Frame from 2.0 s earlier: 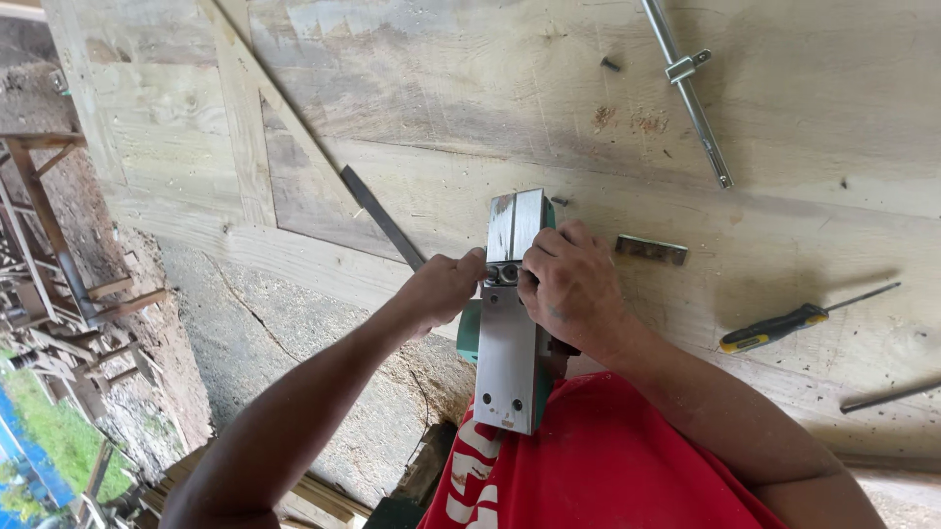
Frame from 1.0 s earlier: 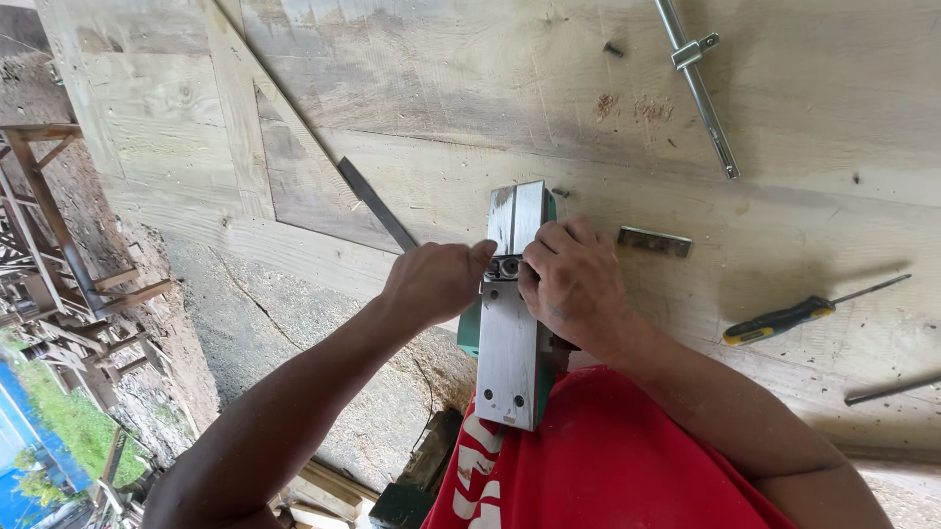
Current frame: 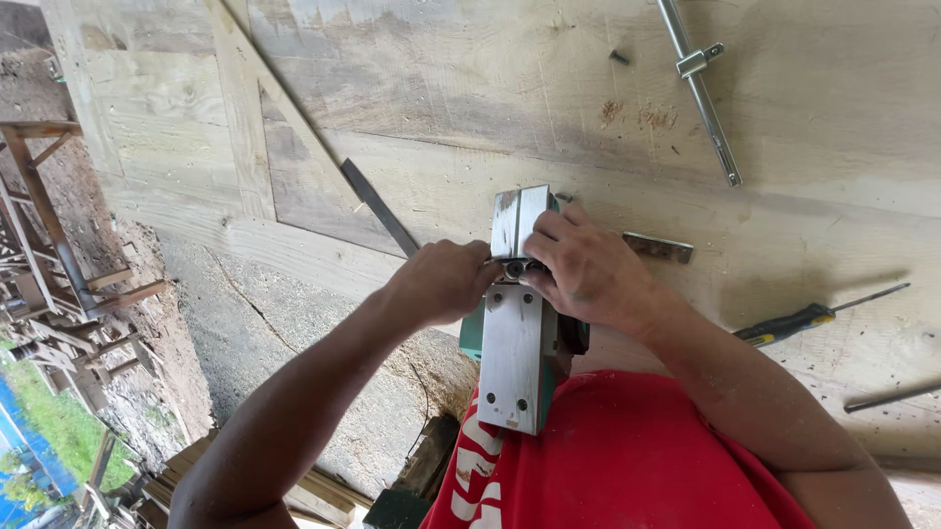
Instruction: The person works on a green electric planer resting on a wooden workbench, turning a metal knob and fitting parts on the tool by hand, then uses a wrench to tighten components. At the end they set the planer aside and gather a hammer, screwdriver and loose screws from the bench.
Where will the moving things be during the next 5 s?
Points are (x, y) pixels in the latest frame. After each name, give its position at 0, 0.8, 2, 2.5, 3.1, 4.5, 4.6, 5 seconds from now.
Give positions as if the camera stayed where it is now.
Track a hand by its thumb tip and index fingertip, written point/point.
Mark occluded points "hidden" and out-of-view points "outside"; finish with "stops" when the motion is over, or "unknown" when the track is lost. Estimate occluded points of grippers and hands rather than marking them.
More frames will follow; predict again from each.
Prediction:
green electric planer: (515, 309) (518, 311) (512, 311) (512, 309) (495, 309) (557, 296) stops
left hand: (491, 278)/(478, 280) (489, 286)/(477, 285) (504, 274)/(468, 277) (498, 259)/(473, 272) (451, 260)/(443, 276) (551, 251)/(540, 242) (545, 255)/(539, 236) (539, 258)/(537, 242)
right hand: (531, 282)/(534, 262) (536, 285)/(538, 272) (527, 277)/(534, 271) (527, 275)/(534, 269) (465, 301)/(479, 277) (570, 254)/(571, 252) (570, 258)/(569, 255) (563, 261)/(562, 258)

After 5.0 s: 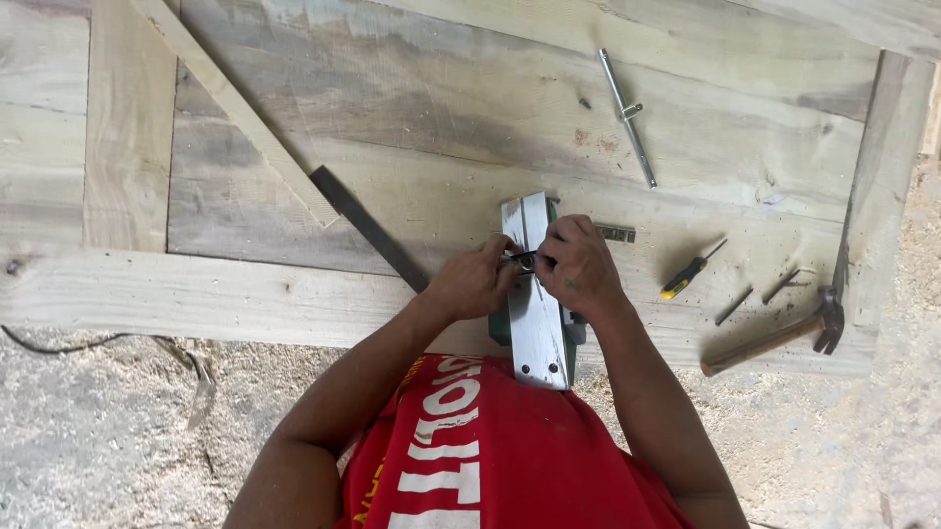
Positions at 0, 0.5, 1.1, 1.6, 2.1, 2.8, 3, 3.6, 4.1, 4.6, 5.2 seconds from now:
small chrome socket: (510, 257) (503, 271) (497, 272) (495, 277) (489, 277) (495, 274) (483, 277) stops
left hand: (515, 263)/(500, 254) (505, 285)/(511, 255) (495, 278)/(477, 277) (494, 280)/(484, 281) (488, 287)/(480, 286) (485, 290)/(492, 273) (491, 287)/(478, 277) (492, 277)/(470, 294) (487, 287)/(472, 277) (480, 270)/(467, 278) (485, 288)/(482, 273)
right hand: (542, 259)/(544, 256) (537, 264)/(538, 261) (527, 269)/(529, 263) (527, 272)/(529, 267) (524, 276)/(527, 268) (523, 272)/(526, 266) (523, 273)/(526, 267) (520, 272)/(523, 266) stops

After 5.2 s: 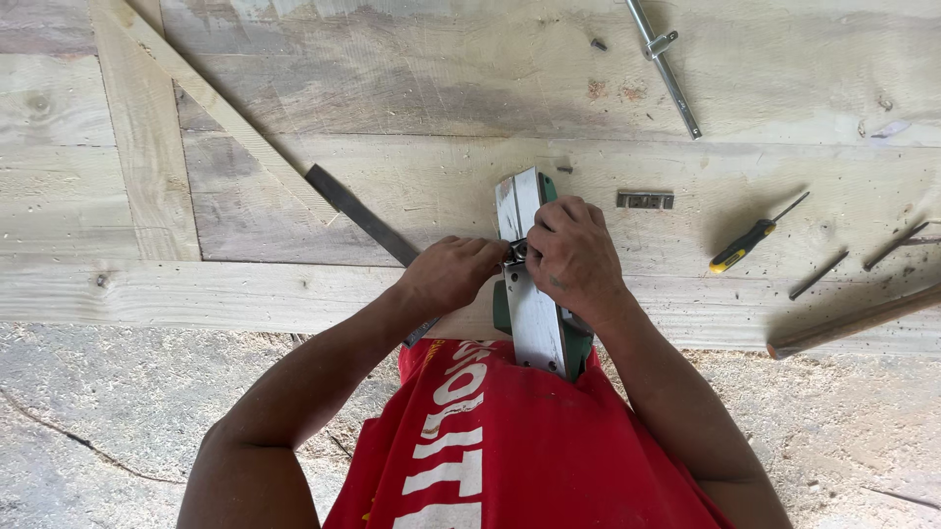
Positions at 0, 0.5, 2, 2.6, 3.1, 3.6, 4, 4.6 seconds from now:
small chrome socket: (504, 253) (501, 255) (497, 254) (495, 257) (493, 257) (496, 254) (493, 252) (479, 232)
left hand: (502, 269)/(500, 252) (497, 247)/(489, 282) (504, 258)/(496, 278) (491, 242)/(481, 280) (491, 230)/(479, 267) (502, 244)/(483, 257) (504, 257)/(486, 249) (471, 220)/(470, 246)

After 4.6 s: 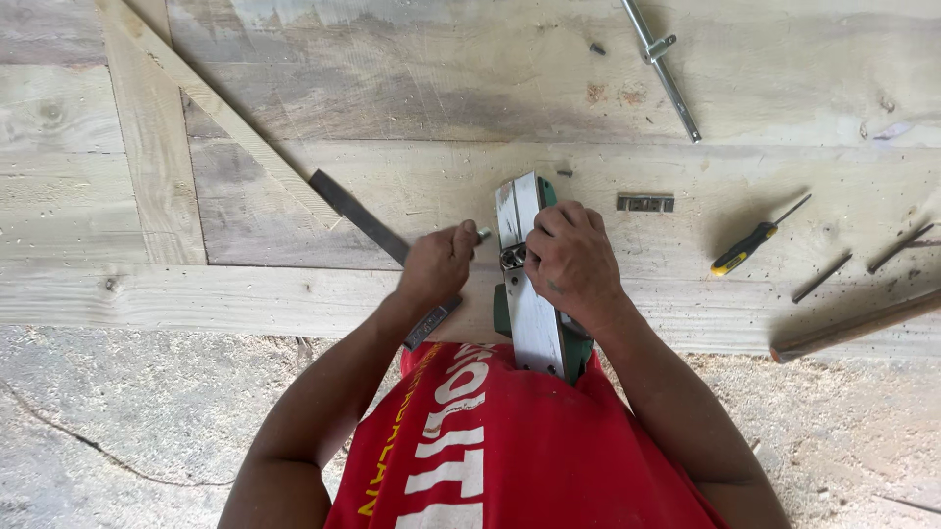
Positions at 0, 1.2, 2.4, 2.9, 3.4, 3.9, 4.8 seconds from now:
small chrome socket: (481, 235) hidden hidden hidden hidden hidden (493, 211)
left hand: (473, 224)/(472, 250) (526, 267)/(518, 251) (531, 255)/(516, 257) (520, 263)/(511, 249) (501, 271)/(492, 264) (470, 170)/(461, 178) (499, 214)/(499, 202)
right hand: (531, 255)/(535, 250) (539, 251)/(544, 243) (539, 250)/(545, 240) (536, 251)/(541, 242) (521, 260)/(527, 247) (500, 263)/(504, 250) (539, 254)/(543, 240)

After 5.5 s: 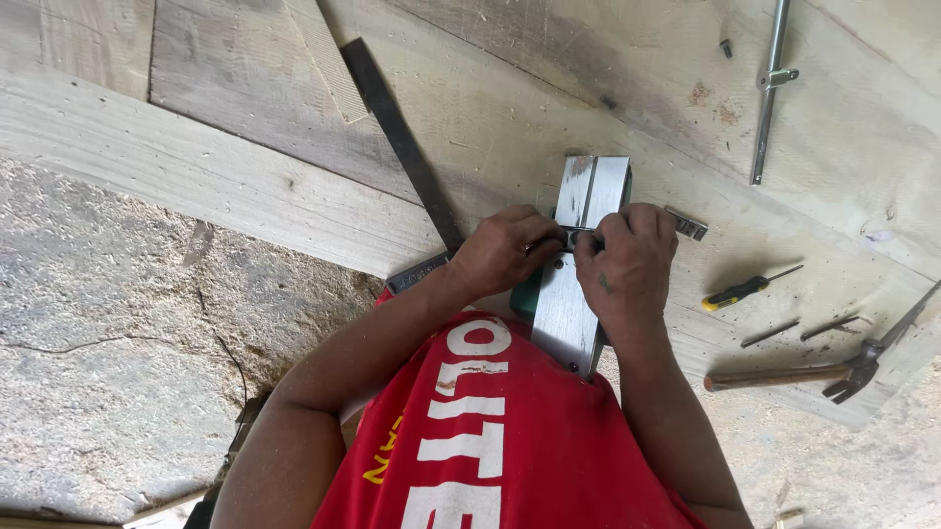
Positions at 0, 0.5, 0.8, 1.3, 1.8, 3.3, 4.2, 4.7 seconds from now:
left hand: (554, 248)/(556, 236) (554, 246)/(567, 228) (551, 249)/(557, 217) (553, 245)/(555, 225) stops

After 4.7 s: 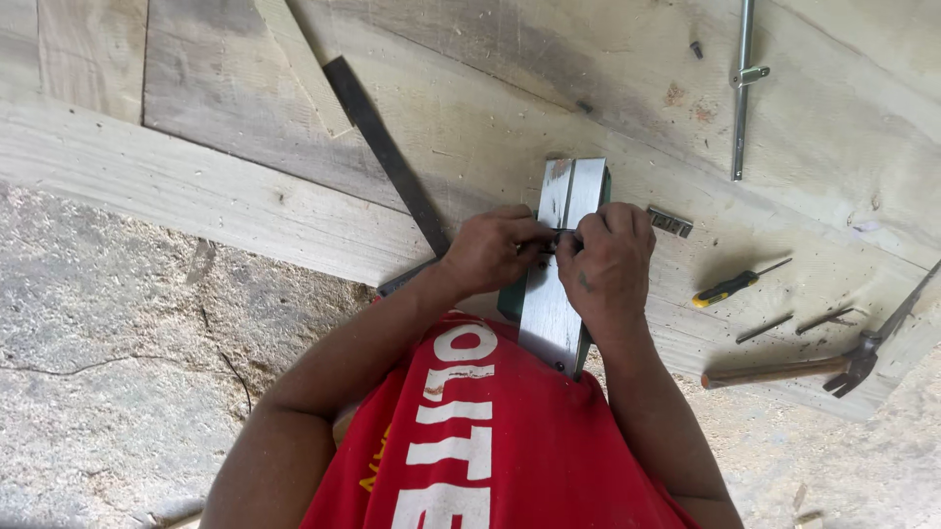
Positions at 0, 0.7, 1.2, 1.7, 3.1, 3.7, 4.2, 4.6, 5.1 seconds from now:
small chrome socket: (531, 244) hidden hidden (475, 198) (506, 229) (517, 232) stops
left hand: (542, 247)/(544, 231) (514, 252)/(510, 237) (520, 238)/(514, 229) (534, 241)/(531, 233) (500, 238)/(493, 221) (520, 246)/(500, 237) (526, 243)/(515, 232) (528, 230)/(518, 217) (532, 250)/(532, 221)
right hand: (566, 241)/(579, 237) (572, 249)/(585, 236) outside (574, 254)/(576, 241) (572, 246)/(575, 240) (543, 255)/(545, 232) (546, 253)/(541, 229) (579, 242)/(591, 211) (568, 243)/(574, 237)

